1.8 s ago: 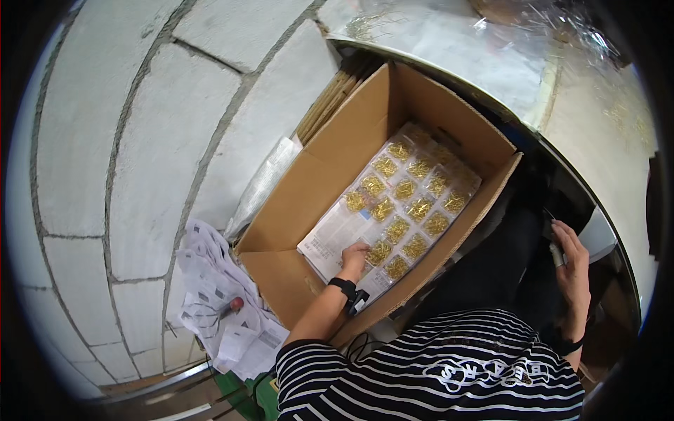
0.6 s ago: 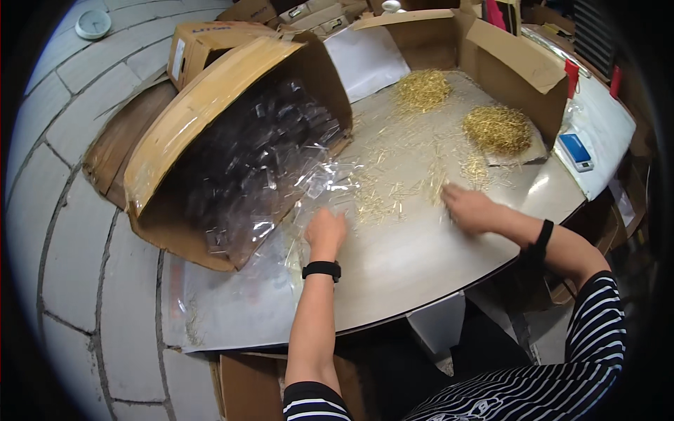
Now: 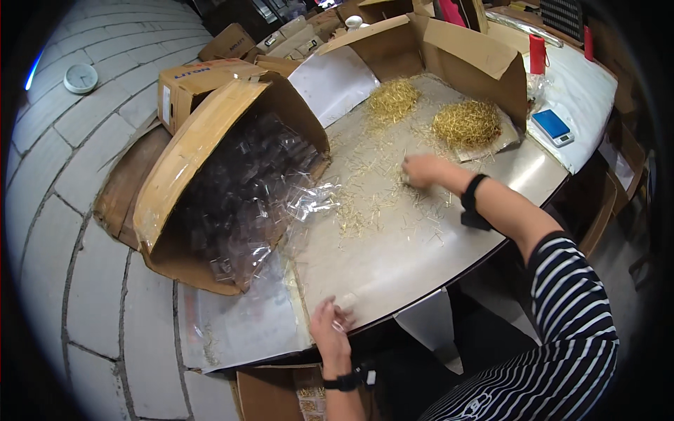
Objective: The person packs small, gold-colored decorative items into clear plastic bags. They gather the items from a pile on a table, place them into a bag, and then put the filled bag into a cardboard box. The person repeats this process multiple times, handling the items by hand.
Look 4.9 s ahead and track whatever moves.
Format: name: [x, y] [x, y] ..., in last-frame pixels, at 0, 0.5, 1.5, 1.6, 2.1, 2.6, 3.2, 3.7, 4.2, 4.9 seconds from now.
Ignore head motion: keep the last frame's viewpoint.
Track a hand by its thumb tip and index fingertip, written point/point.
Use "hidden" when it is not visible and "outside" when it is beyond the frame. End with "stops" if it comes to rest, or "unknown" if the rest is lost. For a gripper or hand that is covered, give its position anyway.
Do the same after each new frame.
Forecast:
small clear plastic case: [342, 308] [407, 374] [446, 348] [448, 350] [442, 359] [441, 357] [446, 347] [445, 366] [434, 370] [439, 369]
left hand: [328, 305]/[332, 298] [383, 375]/[396, 366] [427, 339]/[442, 334] [427, 340]/[442, 336] [425, 350]/[439, 348] [426, 350]/[433, 345] [428, 336]/[438, 330] [431, 357]/[442, 353] [409, 354]/[435, 351] [410, 351]/[436, 345]
right hand: [408, 181]/[412, 174] [431, 215]/[432, 193] [481, 319]/[464, 317] [473, 331]/[456, 327] [440, 327]/[424, 319] [396, 274]/[383, 257] [439, 333]/[419, 326] [463, 348]/[454, 340] [445, 369]/[431, 359] [432, 361]/[424, 358]

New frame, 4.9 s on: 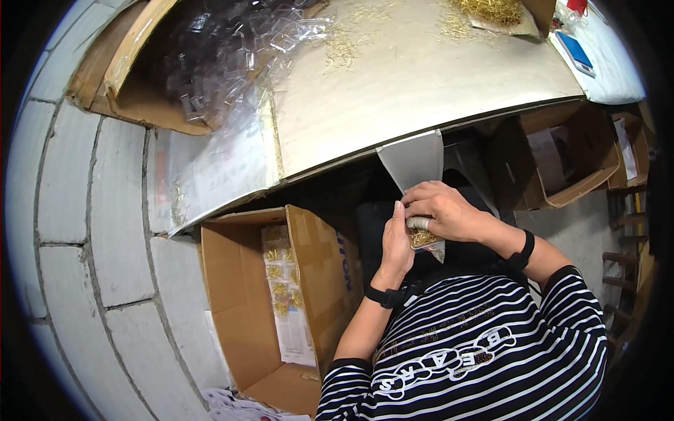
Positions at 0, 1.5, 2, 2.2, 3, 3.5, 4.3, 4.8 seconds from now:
small clear plastic case: [423, 235] [406, 212] [409, 214] [407, 214] [343, 230] [249, 284] [302, 322] [302, 322]
left hand: [394, 203]/[422, 206] [401, 207]/[402, 198] [412, 212]/[403, 200] [407, 211]/[401, 200] [336, 223]/[336, 212] [228, 289]/[241, 274] [311, 325]/[313, 325] [234, 201]/[239, 199]
right hand: [417, 220]/[409, 214] [430, 234]/[424, 224] [429, 232]/[423, 225] [425, 227]/[421, 217] [370, 247]/[338, 223] [321, 248]/[282, 234] [374, 231]/[355, 218] [378, 6]/outside

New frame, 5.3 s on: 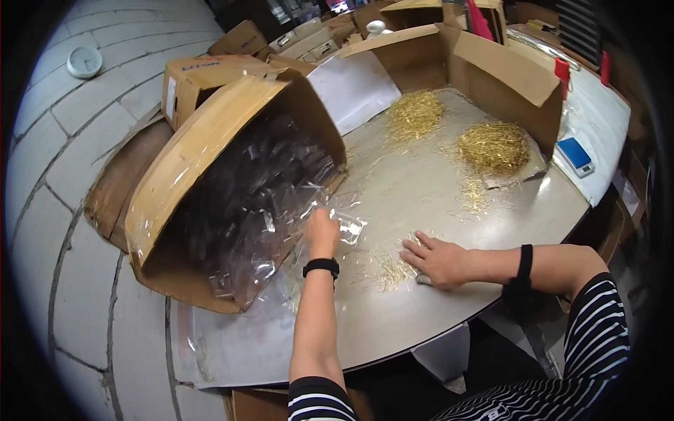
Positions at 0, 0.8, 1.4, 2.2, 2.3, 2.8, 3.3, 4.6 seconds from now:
small clear plastic case: [324, 214] [314, 248] [388, 396] [459, 372] [457, 371] [452, 385] [451, 393] [450, 381]
left hand: [332, 221]/[327, 218] [309, 250]/[305, 250] [374, 393]/[371, 387] [440, 367]/[452, 360] [438, 366]/[450, 360] [434, 371]/[450, 369] [436, 384]/[445, 378] [438, 377]/[443, 366]
right hand: [417, 280]/[402, 253] [414, 289]/[399, 263] [411, 289]/[402, 270] [485, 345]/[473, 337] [490, 353]/[477, 347] [463, 386]/[450, 374] [473, 382]/[457, 381] [450, 402]/[441, 379]

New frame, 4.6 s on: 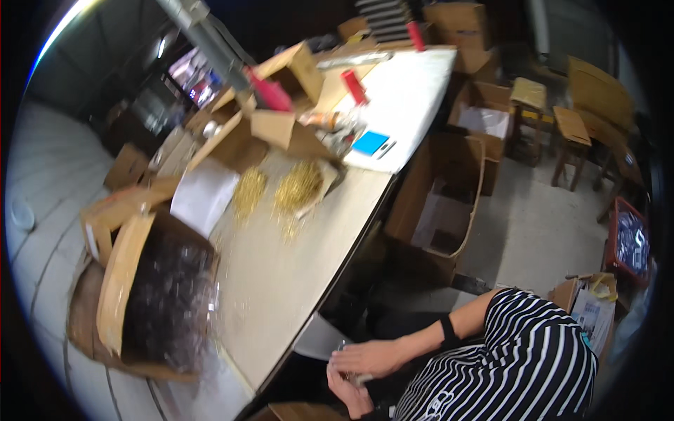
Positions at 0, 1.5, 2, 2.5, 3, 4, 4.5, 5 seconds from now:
small clear plastic case: [348, 363] [364, 376] [371, 359] [373, 370] [347, 373] [340, 377] [330, 385] [318, 392]
left hand: [335, 363]/[339, 355] [353, 377]/[363, 369] [352, 355]/[362, 347] [356, 368]/[371, 361] [336, 373]/[347, 361] [331, 380]/[338, 369] [323, 383]/[330, 373] [309, 393]/[319, 382]
right hand: [358, 378]/[335, 364] [302, 310]/[286, 294] [328, 344]/[308, 340] [379, 345]/[365, 345] [369, 372]/[347, 372] [371, 377]/[350, 377] [360, 381]/[336, 380] [349, 387]/[321, 384]

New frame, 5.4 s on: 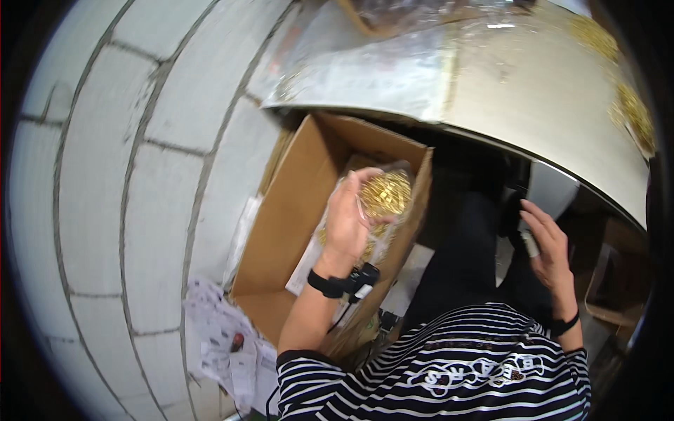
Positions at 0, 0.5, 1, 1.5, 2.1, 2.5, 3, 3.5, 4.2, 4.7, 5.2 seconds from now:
small clear plastic case: [385, 194] [312, 256] stops
small clear plastic case: [494, 65] [494, 65] [494, 65] [494, 65] [494, 65] [483, 75] [491, 75] [490, 95] [479, 233] [506, 243] [510, 249]
bunch of gold pins: hidden hidden hidden hidden hidden hidden [585, 74] [573, 94] [579, 92] [576, 123] [543, 212]
left hand: [352, 178]/[378, 175] [305, 259]/[308, 256] [317, 271]/[317, 271] [305, 253]/[306, 252] [456, 80]/[450, 66] [468, 76]/[458, 62] [471, 69]/[467, 64] [480, 105]/[476, 94] [468, 214]/[473, 219] [501, 213]/[509, 222] [507, 221]/[515, 229]
right hand: [529, 235]/[524, 213] [509, 228]/[495, 209] [498, 239]/[488, 222] [537, 192]/[528, 173] [549, 22]/[551, 14] [543, 52]/[540, 38] [566, 61]/[572, 54] [563, 87]/[565, 71] [560, 86]/[564, 72] [580, 123]/[586, 104] [559, 174]/[566, 150]

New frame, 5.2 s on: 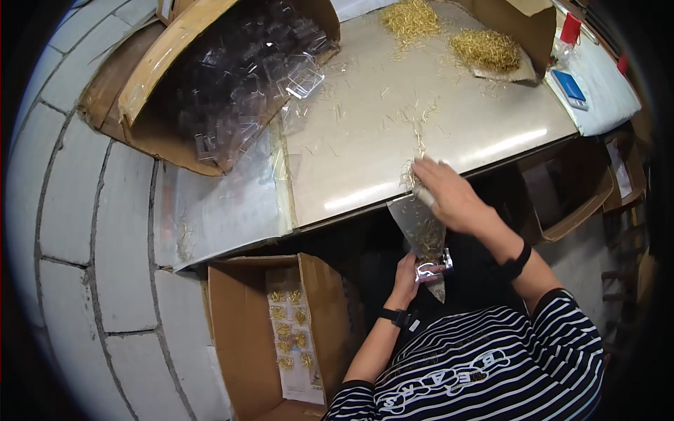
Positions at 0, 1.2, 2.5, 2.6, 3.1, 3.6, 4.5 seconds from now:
small clear plastic case: [433, 267] [429, 269] [415, 277] [417, 273] [431, 263] [429, 278] [411, 265]
bunch of gold pins: [427, 234] [428, 268] [411, 277] [415, 273] [431, 262] [428, 278] [411, 267]
left hand: [414, 249]/[428, 248] [412, 252]/[428, 254] [394, 267]/[408, 266] [398, 260]/[412, 259] [413, 244]/[426, 241] [409, 261]/[429, 263] [392, 261]/[401, 251]
right hand: [423, 191]/[418, 163] [461, 256]/[449, 244] [421, 157]/[416, 135] [420, 179]/[412, 155] [440, 234]/[425, 217] [460, 264]/[451, 249] [434, 271]/[424, 248]

